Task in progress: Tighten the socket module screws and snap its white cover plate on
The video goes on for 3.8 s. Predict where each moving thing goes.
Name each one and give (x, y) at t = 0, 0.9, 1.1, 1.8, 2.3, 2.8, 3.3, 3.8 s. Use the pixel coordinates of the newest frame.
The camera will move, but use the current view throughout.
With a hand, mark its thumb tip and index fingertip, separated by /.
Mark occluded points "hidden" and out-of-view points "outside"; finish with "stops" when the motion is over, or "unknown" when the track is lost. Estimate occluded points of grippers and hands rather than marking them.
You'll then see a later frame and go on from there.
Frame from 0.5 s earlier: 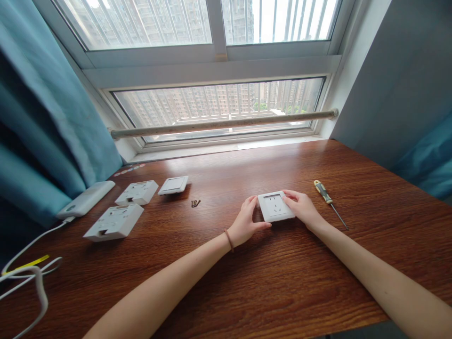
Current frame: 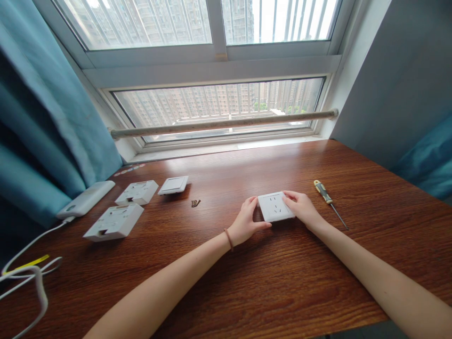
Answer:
white socket with cover plate: (276, 207) (276, 207) (276, 205) (266, 209) (190, 205) (162, 213) (158, 212) (158, 212)
left hand: (273, 227)/(267, 198) (270, 221)/(266, 199) (269, 218)/(263, 195) (259, 205)/(257, 201) (185, 203)/(183, 196) (157, 211)/(150, 202) (152, 209)/(148, 200) (153, 210)/(142, 204)
right hand: (283, 198)/(279, 193) (282, 198)/(280, 194) (281, 196)/(281, 193) (276, 200)/(276, 193) (272, 204)/(269, 196) (273, 203)/(272, 195) stops

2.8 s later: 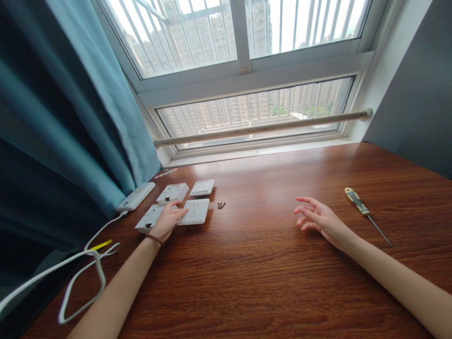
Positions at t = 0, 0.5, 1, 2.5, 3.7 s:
yellow and gray screwdriver: (364, 211) (364, 211) (364, 211) (307, 207) (232, 199)
left hand: (190, 209)/(184, 201) (185, 208)/(182, 200) (186, 209)/(177, 202) (275, 237)/(274, 216) (234, 210)/(231, 212)
right hand: (300, 209)/(298, 201) (299, 210)/(296, 201) (300, 207)/(299, 200) (306, 215)/(292, 208) (300, 230)/(288, 222)

